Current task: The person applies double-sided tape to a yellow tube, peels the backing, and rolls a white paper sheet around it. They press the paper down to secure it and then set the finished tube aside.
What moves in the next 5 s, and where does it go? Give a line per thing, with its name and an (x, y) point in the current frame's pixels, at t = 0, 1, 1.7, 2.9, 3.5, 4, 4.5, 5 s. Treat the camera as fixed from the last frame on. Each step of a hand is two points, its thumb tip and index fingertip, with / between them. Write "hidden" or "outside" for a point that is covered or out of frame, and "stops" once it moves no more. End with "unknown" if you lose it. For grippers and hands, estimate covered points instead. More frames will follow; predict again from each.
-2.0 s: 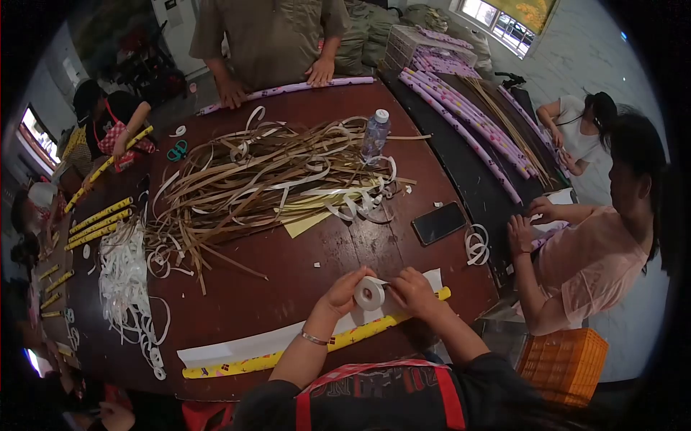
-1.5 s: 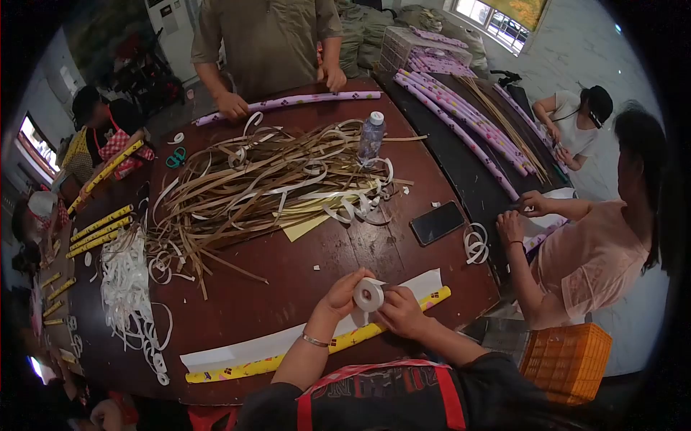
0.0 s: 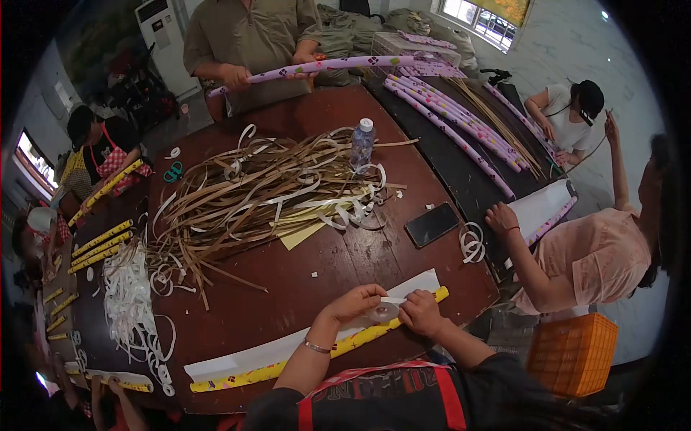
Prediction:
yellow patterned paper tube with white flap: (326, 349) (326, 349) (326, 349) (347, 340) (342, 345) (342, 345) (345, 342) (349, 341)
left hand: (380, 302)/(386, 299) (385, 303)/(391, 299) (385, 301)/(391, 296) (383, 301)/(390, 294) (388, 319)/(395, 297) (393, 322)/(396, 301) (388, 311)/(385, 289) (392, 311)/(382, 298)
right hand: (398, 312)/(406, 310) (398, 310)/(405, 310) (396, 309)/(406, 310) (400, 309)/(409, 309) (414, 298)/(413, 292) (407, 299)/(410, 297) (419, 289)/(422, 288) (428, 280)/(431, 282)

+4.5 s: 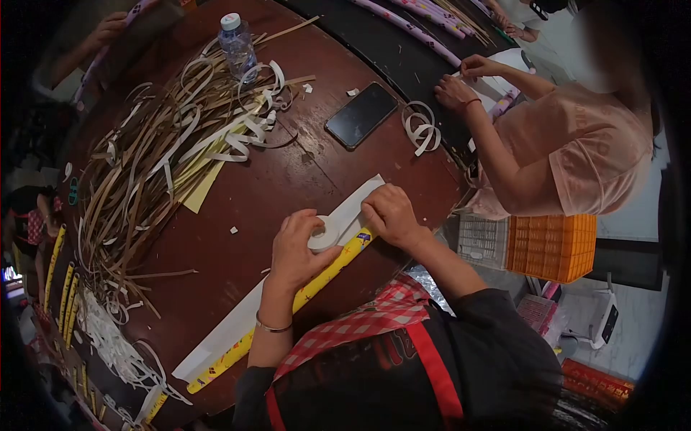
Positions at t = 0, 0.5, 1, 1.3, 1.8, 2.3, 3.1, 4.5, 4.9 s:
white double-sided tape roll: (322, 234) (324, 230) (322, 224) (316, 225) (315, 226) (314, 226) (303, 226) (299, 229) (295, 231)
yellow patterned paper tube with white flap: (300, 294) (305, 288) (308, 282) (308, 280) (308, 279) (307, 279) (308, 278) (302, 283) (300, 282)
left hand: (334, 248)/(319, 223) (339, 246)/(321, 235) (336, 241)/(320, 231) (333, 237)/(315, 231) (329, 237)/(315, 230) (327, 237)/(313, 230) (317, 233)/(305, 228) (315, 244)/(304, 231) (305, 247)/(296, 235)
right hand: (365, 207)/(369, 204) (375, 190)/(379, 191) (378, 179)/(382, 181) stops

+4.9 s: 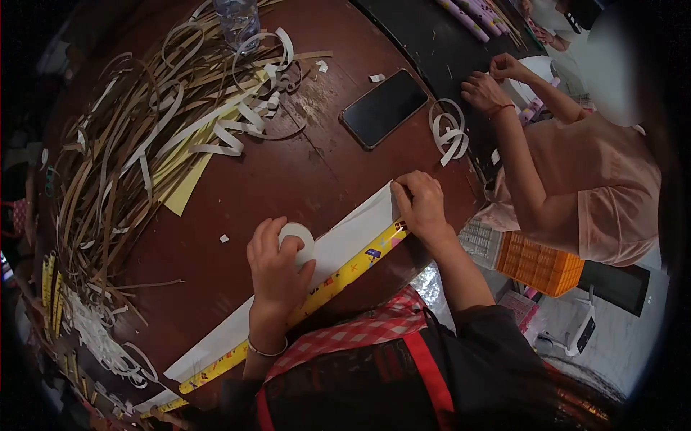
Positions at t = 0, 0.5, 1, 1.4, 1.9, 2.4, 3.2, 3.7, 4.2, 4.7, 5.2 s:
white double-sided tape roll: (296, 244) (294, 242) (291, 243) (303, 252) (303, 248) (311, 234) (330, 225) (337, 233) (351, 237) (352, 237) (346, 229)
yellow patterned paper tube with white flap: (301, 305) (310, 301) (309, 300) (308, 303) (310, 303) (307, 301) (318, 301) (312, 299) stops
left hand: (307, 261)/(298, 250) (304, 261)/(296, 254) (302, 262)/(292, 250) (313, 271)/(300, 255) (311, 265)/(307, 252) (303, 240)/(302, 233) (290, 203)/(339, 204) (312, 219)/(337, 211) (353, 241)/(354, 238) (355, 246)/(351, 245) (342, 232)/(345, 223)
right hand: (396, 186)/(400, 184) (395, 190)/(400, 181) (396, 189)/(398, 183) (396, 188)/(397, 185) (396, 190)/(397, 182) (397, 193)/(399, 185) (401, 196)/(404, 187) (396, 201)/(398, 194) (403, 193)/(403, 185) (406, 186)/(407, 179) (410, 179)/(410, 170)

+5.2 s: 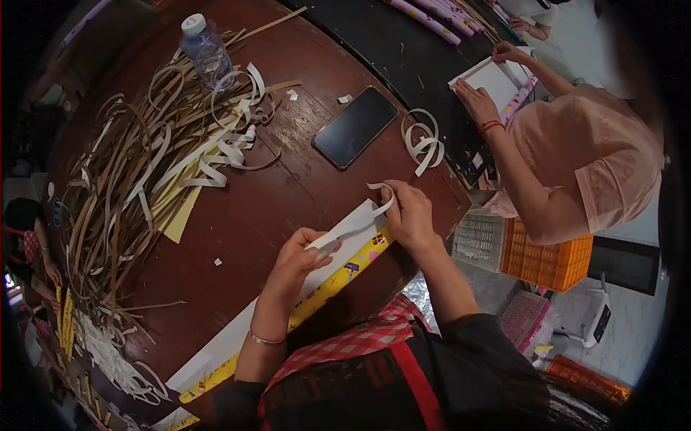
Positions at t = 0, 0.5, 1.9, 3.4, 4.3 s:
white double-sided tape roll: (323, 247) (313, 249) (302, 245) (309, 248) (311, 251)
left hand: (318, 250)/(323, 241) (300, 243)/(313, 231) (280, 240)/(303, 214) (293, 245)/(314, 224) (295, 247)/(314, 225)
right hand: (384, 194)/(384, 185) (359, 236)/(364, 207) (364, 224)/(360, 214) (396, 208)/(393, 200) (386, 188)/(388, 183)

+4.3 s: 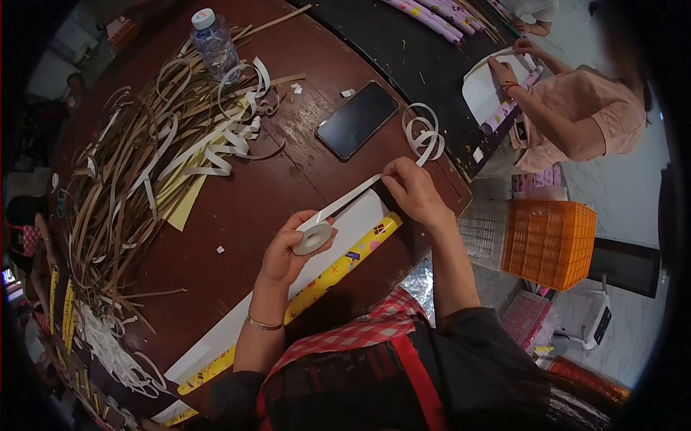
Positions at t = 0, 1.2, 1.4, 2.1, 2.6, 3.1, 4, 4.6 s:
white double-sided tape roll: (313, 238) (317, 245) (301, 262) (278, 288) (280, 286) (279, 287) stops
left hand: (297, 233)/(317, 213) (304, 252)/(322, 227) (292, 275)/(309, 248) (290, 300)/(287, 279) (290, 297)/(287, 278) (289, 296)/(285, 277) (285, 295)/(283, 274) (286, 297)/(269, 284)
right hand: (387, 179)/(389, 174) (369, 205)/(372, 198) (368, 203)/(370, 197) (362, 205)/(365, 195) (359, 216)/(363, 209) (359, 208)/(361, 206) (363, 203)/(367, 200) (365, 194)/(367, 193)

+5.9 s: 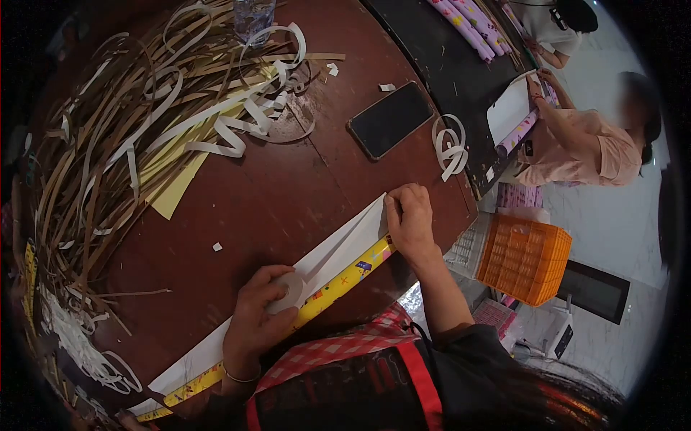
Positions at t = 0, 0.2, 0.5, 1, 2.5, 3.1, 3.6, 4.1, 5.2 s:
white double-sided tape roll: (285, 293) (284, 293) (285, 292) (284, 292) (249, 309) (251, 313) (251, 311) (248, 310) (231, 310)
yellow patterned paper tube with white flap: (303, 310) (303, 310) (303, 309) (302, 309) (277, 325) stops
left hand: (292, 313)/(285, 298) (292, 313)/(285, 298) (292, 314)/(286, 298) (293, 312)/(285, 298) (266, 313)/(249, 315) (264, 313)/(249, 319) (264, 311)/(248, 317) (263, 313)/(246, 317) (250, 308)/(234, 320)

